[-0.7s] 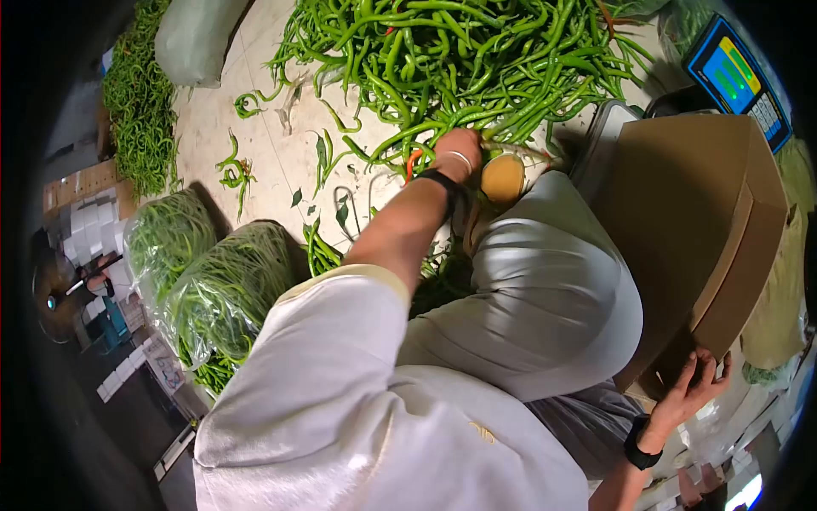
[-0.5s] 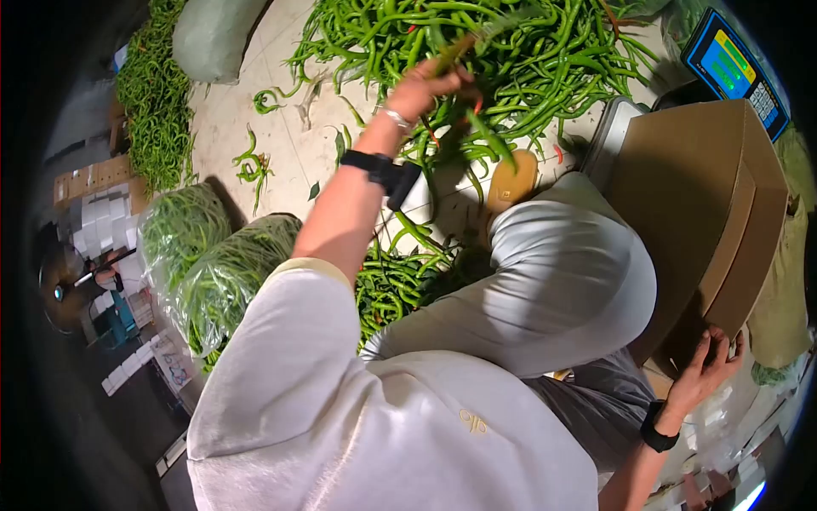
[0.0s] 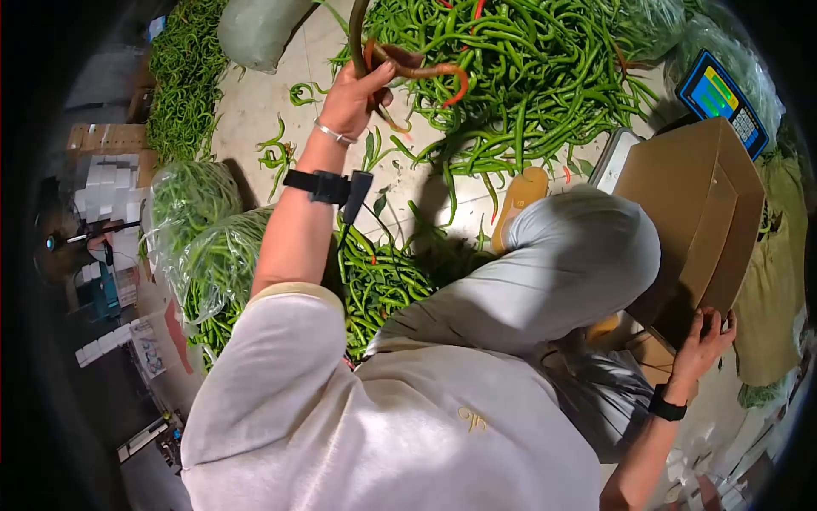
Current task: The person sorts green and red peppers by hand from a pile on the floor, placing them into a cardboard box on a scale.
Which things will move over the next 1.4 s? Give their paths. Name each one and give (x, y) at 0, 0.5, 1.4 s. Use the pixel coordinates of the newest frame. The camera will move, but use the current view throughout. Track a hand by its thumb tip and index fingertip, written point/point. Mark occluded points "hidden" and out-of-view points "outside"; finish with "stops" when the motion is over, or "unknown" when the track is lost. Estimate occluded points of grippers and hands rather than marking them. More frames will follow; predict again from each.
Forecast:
left hand: (391, 65)/(401, 55) (375, 319)/(372, 311) (456, 207)/(443, 204)

